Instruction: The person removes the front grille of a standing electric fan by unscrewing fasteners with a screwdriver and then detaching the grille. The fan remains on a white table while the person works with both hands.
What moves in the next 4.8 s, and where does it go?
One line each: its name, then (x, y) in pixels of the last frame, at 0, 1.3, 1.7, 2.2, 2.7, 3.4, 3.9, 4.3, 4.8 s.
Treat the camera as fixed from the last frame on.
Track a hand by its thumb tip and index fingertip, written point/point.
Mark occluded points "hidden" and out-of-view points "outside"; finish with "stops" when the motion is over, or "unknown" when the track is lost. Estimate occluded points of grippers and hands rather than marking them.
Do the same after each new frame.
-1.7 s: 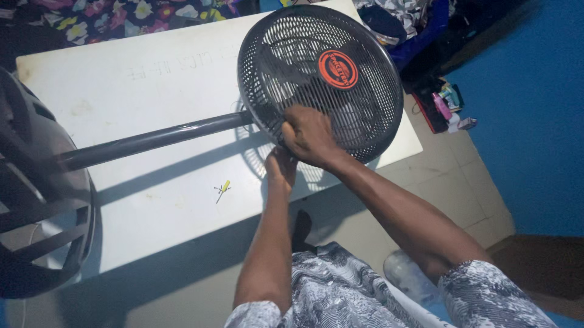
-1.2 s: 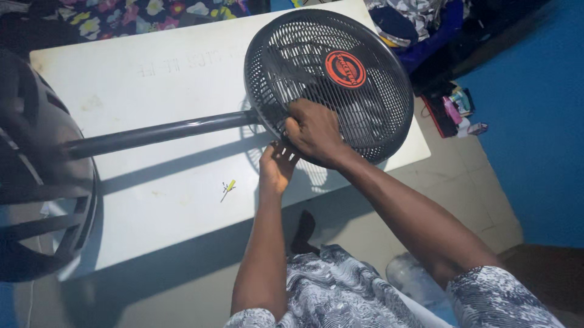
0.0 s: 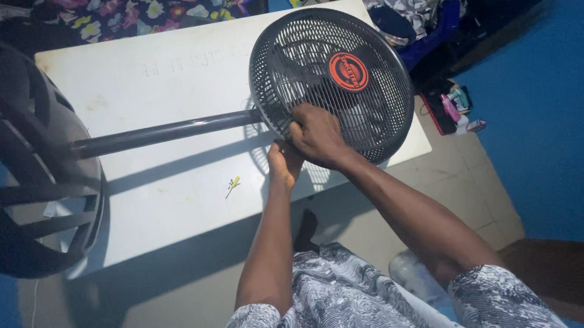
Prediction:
black standing electric fan: (331, 87) (335, 91) (332, 96) (320, 102) (321, 107) (327, 109) (330, 113) (337, 112) (339, 109)
left hand: (281, 138)/(295, 130) (275, 140)/(288, 134) (267, 147)/(287, 135) (278, 167)/(294, 151) (287, 176)/(300, 161) (286, 181)/(308, 164) (289, 183)/(303, 167) (298, 182)/(291, 174) (306, 181)/(299, 176)
right hand: (294, 126)/(300, 125) (298, 133)/(305, 127) (310, 140)/(313, 129) (332, 164)/(322, 148) (339, 179)/(329, 163) (338, 192)/(329, 165) (333, 191)/(324, 170) (336, 181)/(331, 168) (332, 179)/(333, 163)

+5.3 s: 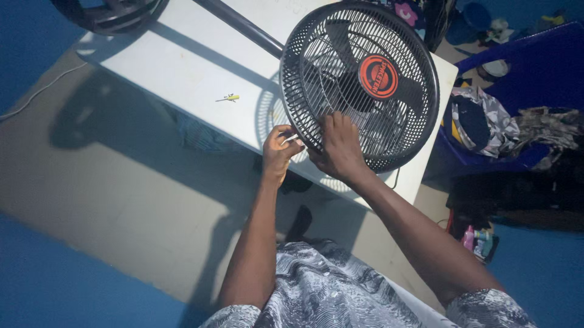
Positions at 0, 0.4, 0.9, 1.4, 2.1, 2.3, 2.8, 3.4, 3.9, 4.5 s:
left hand: (300, 143)/(292, 129) (302, 144)/(294, 130) (295, 132)/(289, 121) (302, 130)/(292, 124) (301, 130)/(290, 125) (299, 129)/(290, 123) (294, 135)/(288, 126) (304, 146)/(295, 130) (311, 151)/(298, 130) (311, 150)/(297, 132)
right hand: (312, 152)/(321, 118) (313, 155)/(323, 118) (313, 152)/(325, 119) (313, 149)/(324, 118) (311, 150)/(323, 119) (309, 151)/(324, 120) (315, 140)/(324, 112) (315, 140)/(323, 115) (313, 151)/(322, 126) (312, 150)/(313, 136)

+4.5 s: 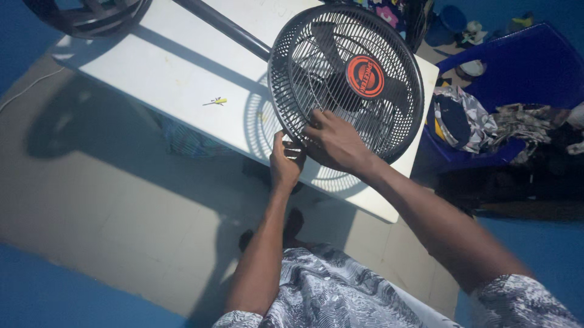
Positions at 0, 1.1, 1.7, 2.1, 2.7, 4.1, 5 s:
left hand: (305, 149)/(291, 131) (314, 154)/(289, 129) (315, 154)/(290, 131) (316, 154)/(290, 129) (310, 144)/(297, 126) (277, 107)/(281, 101) (275, 96)/(282, 102)
right hand: (307, 149)/(308, 134) (311, 145)/(306, 132) (309, 143)/(303, 131) (313, 146)/(310, 133) (315, 138)/(315, 127) (311, 141)/(309, 134) (313, 143)/(317, 139)

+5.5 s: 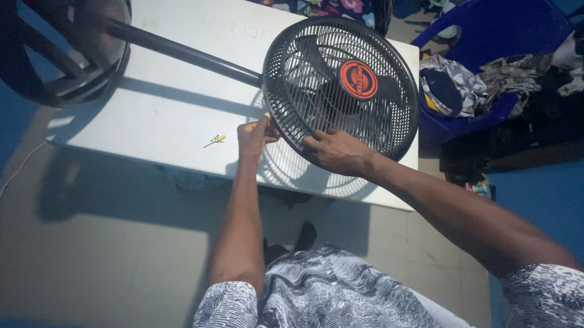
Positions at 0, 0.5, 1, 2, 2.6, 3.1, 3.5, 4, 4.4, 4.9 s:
left hand: (268, 116)/(275, 123) (285, 133)/(277, 117) (308, 154)/(276, 119) (307, 148)/(274, 121) (308, 155)/(276, 124) (309, 154)/(270, 119) (307, 152)/(274, 123) (310, 146)/(283, 133) (306, 150)/(292, 128) (309, 148)/(289, 124)
right hand: (314, 159)/(313, 152) (315, 149)/(317, 141) (313, 152)/(319, 145) (318, 150)/(316, 144) (316, 157)/(311, 148) (314, 154)/(311, 146) (312, 149)/(313, 142) (310, 149)/(313, 141) (317, 147)/(315, 135) (330, 149)/(321, 131)

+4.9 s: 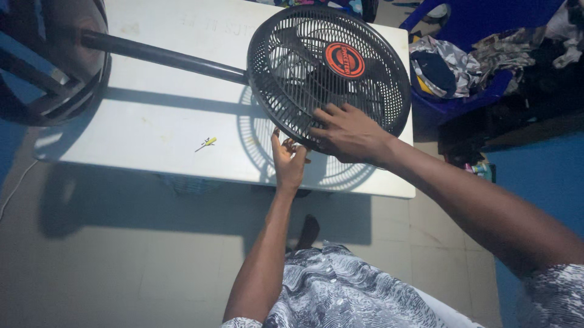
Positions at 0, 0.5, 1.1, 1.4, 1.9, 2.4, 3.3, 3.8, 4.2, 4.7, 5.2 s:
left hand: (304, 148)/(282, 125) (305, 143)/(284, 125) (307, 141)/(283, 124) (307, 141)/(286, 127) (308, 137)/(291, 130) (308, 143)/(289, 133) (301, 150)/(283, 137) (299, 150)/(280, 140) (302, 148)/(283, 139) (307, 150)/(280, 132) (300, 149)/(284, 131)
right hand: (324, 149)/(315, 131) (331, 155)/(330, 113) (323, 147)/(325, 108) (321, 150)/(319, 107) (318, 148)/(312, 120) (321, 146)/(315, 123) (321, 151)/(314, 143) (315, 149)/(311, 141) (315, 145)/(306, 140) (321, 154)/(316, 131) (320, 154)/(318, 141)

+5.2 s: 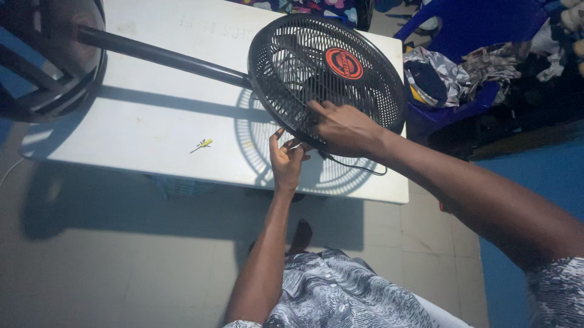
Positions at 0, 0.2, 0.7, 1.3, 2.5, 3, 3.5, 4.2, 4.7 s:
black standing electric fan: (327, 85) (327, 86) (330, 86) (333, 83) (334, 88) (341, 97) (342, 97) (343, 93) (341, 89)
left hand: (300, 146)/(284, 128) (301, 146)/(284, 129) (306, 142)/(288, 129) (313, 141)/(277, 126) (330, 157)/(290, 134) (317, 161)/(302, 144) (322, 158)/(297, 142) (289, 131)/(283, 130) (283, 120)/(280, 106)
right hand: (322, 150)/(320, 137) (322, 148)/(320, 132) (318, 143)/(311, 123) (315, 148)/(312, 126) (326, 142)/(309, 119) (324, 144)/(308, 128) (322, 144)/(310, 129) (329, 137)/(314, 123) (329, 142)/(312, 125)

